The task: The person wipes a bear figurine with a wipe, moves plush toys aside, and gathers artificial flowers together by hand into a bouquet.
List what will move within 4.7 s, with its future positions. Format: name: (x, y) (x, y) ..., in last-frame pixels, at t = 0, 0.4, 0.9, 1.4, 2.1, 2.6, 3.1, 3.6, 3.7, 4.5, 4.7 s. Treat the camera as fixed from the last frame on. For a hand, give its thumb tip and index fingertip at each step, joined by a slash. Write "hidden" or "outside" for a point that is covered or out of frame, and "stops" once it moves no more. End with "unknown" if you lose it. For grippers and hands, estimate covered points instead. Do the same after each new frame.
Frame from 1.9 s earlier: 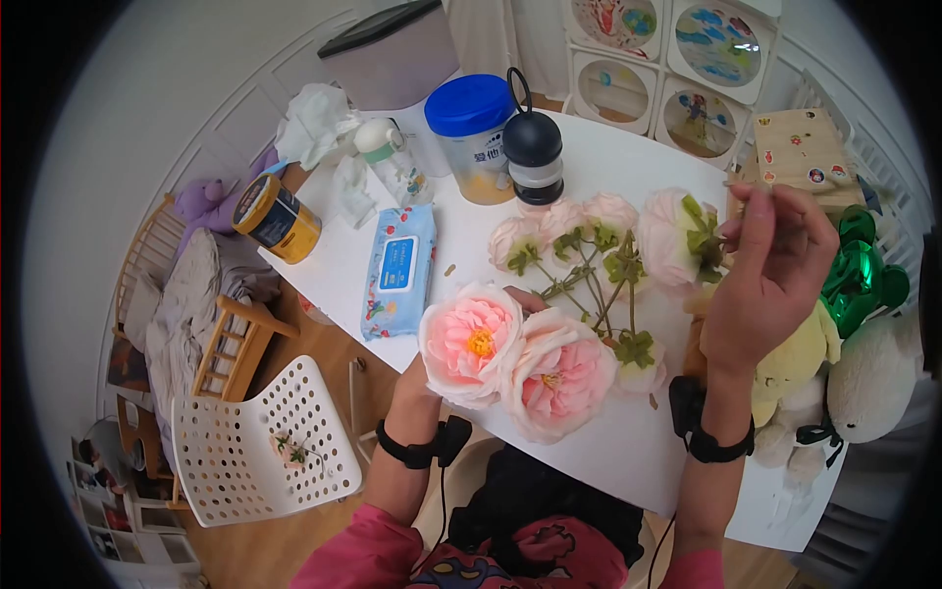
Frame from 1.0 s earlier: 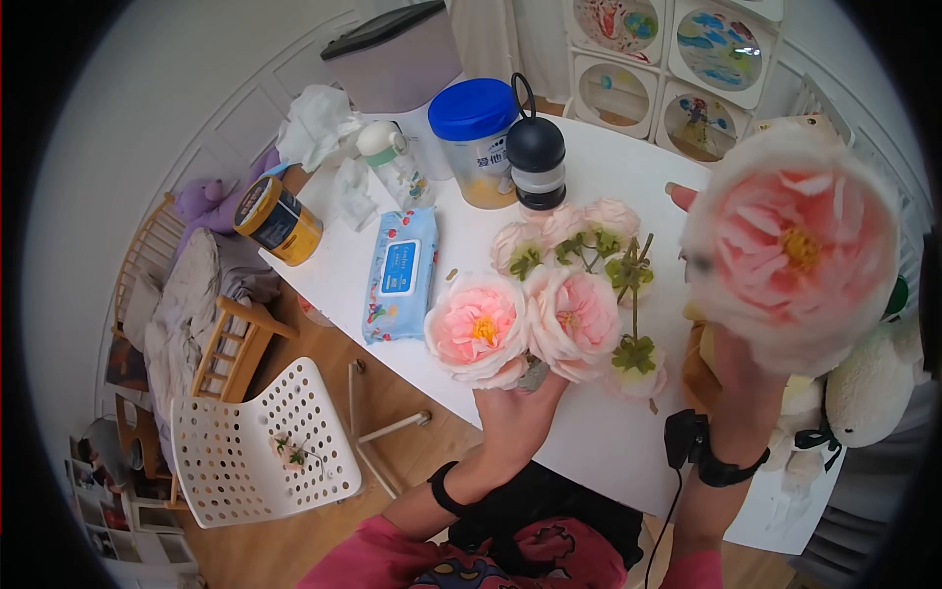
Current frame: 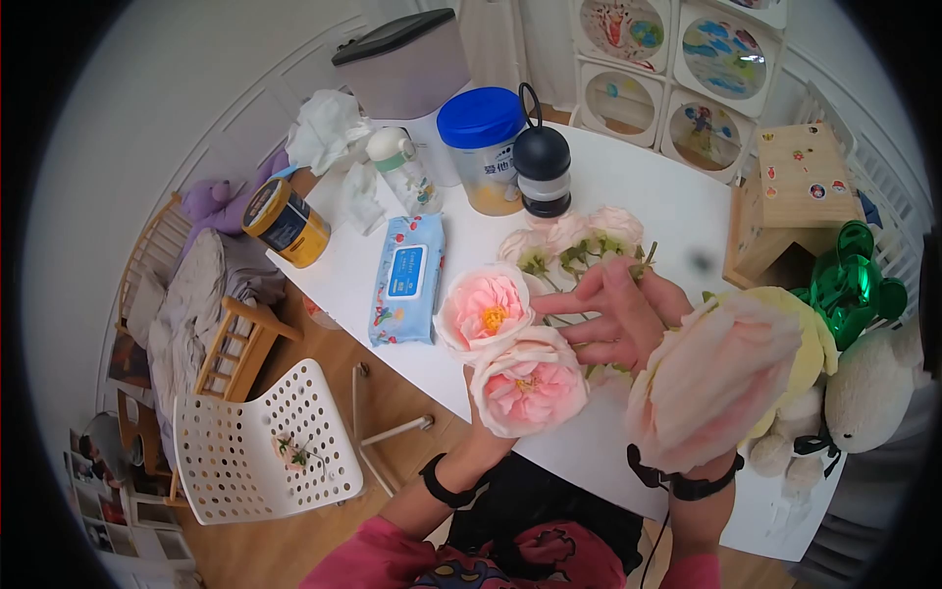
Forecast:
bouquet of pink artificial roses: (511, 350) (498, 346) (505, 339) (520, 335) (526, 333) (527, 326) (541, 333) (544, 340) (544, 340) (565, 337) (575, 340)
pink artificial rose: (714, 380) (730, 379) (797, 351) (712, 438) (607, 445) (641, 393) (647, 398) (686, 384) (661, 373) (621, 386) (627, 384)
left hand: (560, 371)/(552, 336) (548, 369)/(542, 331) (520, 366)/(513, 349) (529, 360)/(521, 338) (517, 375)/(500, 333) (528, 375)/(500, 321) (545, 381)/(516, 320) (543, 382)/(517, 326) (547, 380)/(519, 330) (550, 390)/(523, 338) (553, 389)/(530, 339)
right hand: (628, 243)/(593, 283) (626, 243)/(584, 298) (642, 272)/(612, 337) (577, 344)/(570, 347) (550, 377)/(544, 349) (583, 361)/(572, 310) (577, 385)/(581, 341) (588, 390)/(593, 354) (596, 389)/(599, 349) (571, 413)/(581, 356) (575, 409)/(591, 354)

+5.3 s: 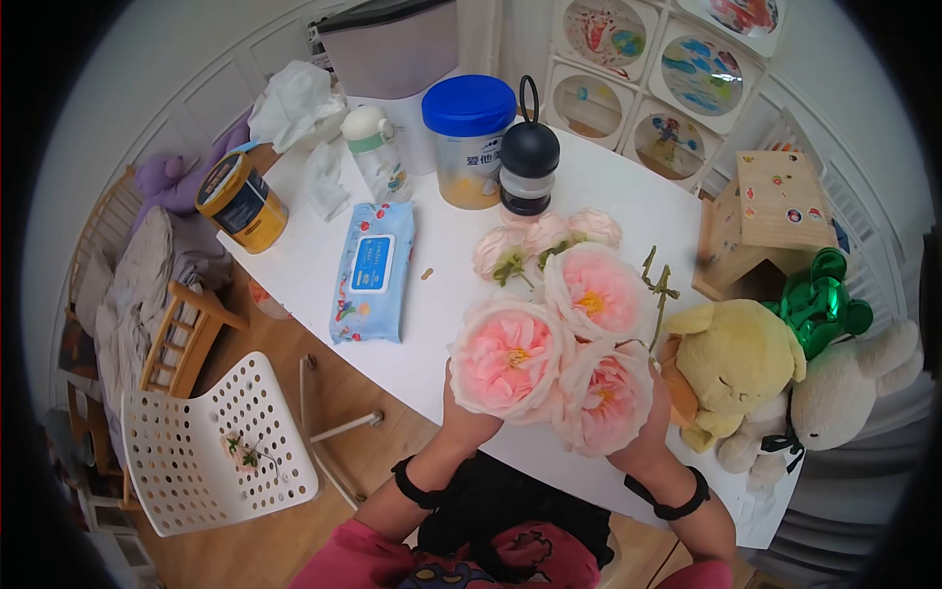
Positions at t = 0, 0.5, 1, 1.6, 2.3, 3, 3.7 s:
bouquet of pink artificial roses: (562, 346) (566, 353) (564, 361) (566, 365) (569, 364) (563, 363) (521, 365)
pink artificial rose: (605, 396) (609, 395) (604, 411) (611, 416) (608, 413) (606, 410) hidden
left hand: (530, 387)/(495, 336) (540, 418)/(526, 342) (526, 383)/(529, 327) (538, 385)/(541, 314) (535, 393)/(532, 321) (538, 397)/(525, 325) (525, 396)/(514, 332)
right hand: (566, 413)/(591, 358) (567, 412)/(589, 351) (570, 400)/(598, 337) (568, 437)/(600, 367) (571, 416)/(604, 365) (601, 413)/(636, 371) (665, 355)/(659, 324)

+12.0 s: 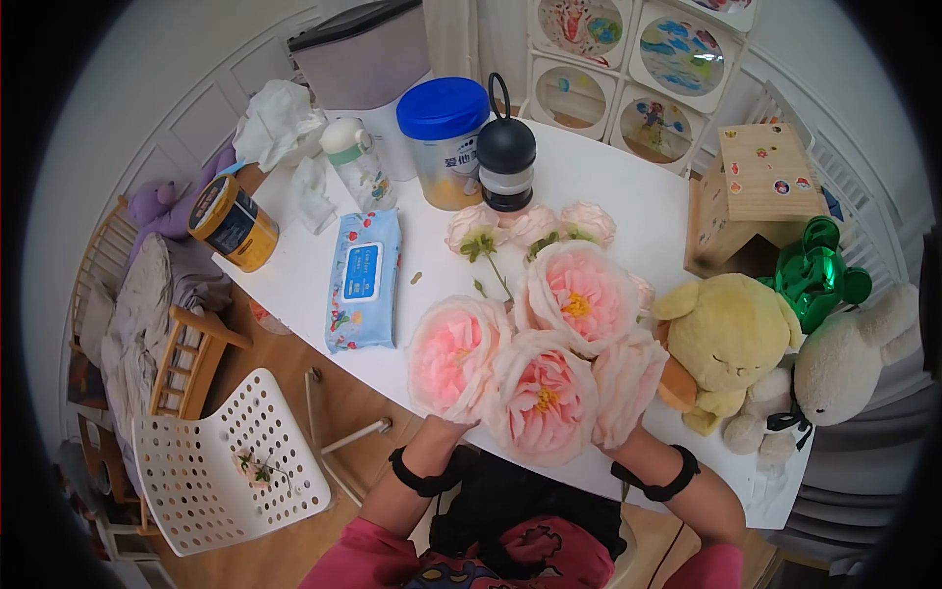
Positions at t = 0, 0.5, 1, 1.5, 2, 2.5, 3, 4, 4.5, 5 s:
bouquet of pink artificial roses: (537, 353) (537, 353) (538, 357) (539, 368) (543, 366) (534, 364) (543, 340) (601, 317) (597, 306) (600, 299)
pink artificial rose: (629, 386) (629, 388) (629, 386) (632, 374) (632, 365) hidden hidden hidden hidden hidden
pink artificial rose: hidden hidden hidden hidden hidden hidden (638, 314) (798, 558) (722, 558) (662, 454)
right hand: (573, 384)/(576, 351) (579, 375)/(569, 357) (582, 379)/(567, 366) (587, 365)/(568, 354) (567, 406)/(564, 367) (621, 426)/(632, 403) (633, 398)/(637, 403) (718, 505)/(710, 494) (666, 462)/(673, 459) (661, 460)/(626, 410)

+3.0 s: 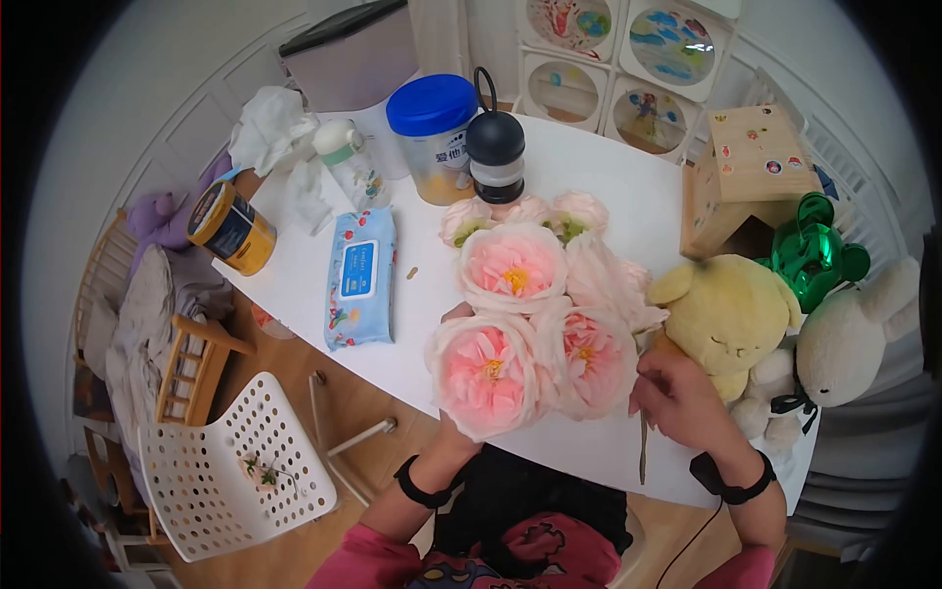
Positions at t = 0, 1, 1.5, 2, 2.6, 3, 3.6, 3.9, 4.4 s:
bouquet of pink artificial roses: (537, 327) (594, 300) (588, 289) (591, 282) (599, 287) (596, 303) (596, 322) (597, 324) (572, 350)
pink artificial rose: (633, 297) (808, 541) (727, 543) (660, 435) (659, 402) (643, 387) (650, 386) (652, 390) hidden
left hand: (526, 387)/(491, 330) (550, 405)/(570, 356) (574, 387)/(572, 347) (577, 377)/(566, 343) (583, 356)/(553, 313) (578, 375)/(556, 330) (563, 403)/(544, 345) (560, 405)/(551, 349) (507, 394)/(514, 367)
right hand: (631, 383)/(636, 388) (720, 486)/(711, 474) (664, 443)/(670, 440) (659, 442)/(620, 391) (583, 390)/(599, 359) (580, 390)/(610, 346) (597, 396)/(626, 350) (600, 395)/(624, 350) (614, 401)/(621, 355)

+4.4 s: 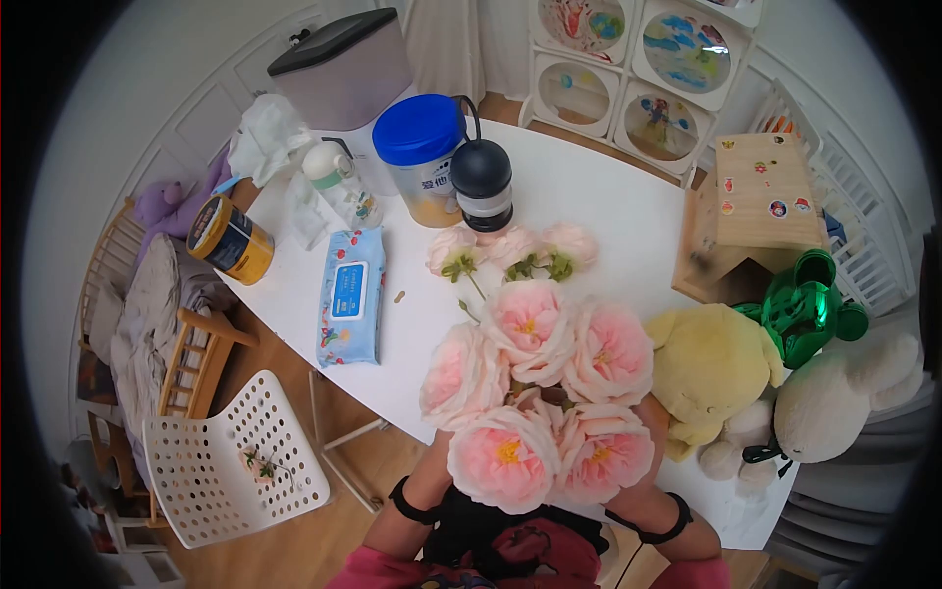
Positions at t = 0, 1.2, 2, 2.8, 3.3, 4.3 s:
bouquet of pink artificial roses: (540, 395) (540, 398) (533, 403) (531, 391) (534, 387) (569, 401)
pink artificial rose with bud: (453, 253) (453, 253) (453, 253) (428, 247) (185, 266) (471, 280)
left hand: (478, 426)/(488, 399) (446, 355)/(492, 344) (472, 332)/(470, 325) (466, 286)/(465, 293) (298, 271)/(307, 267) (464, 350)/(477, 277)
right hand: (569, 453)/(582, 410) (549, 467)/(554, 441) (550, 456)/(549, 432) (553, 461)/(562, 417) (588, 458)/(594, 420) (657, 445)/(673, 417)

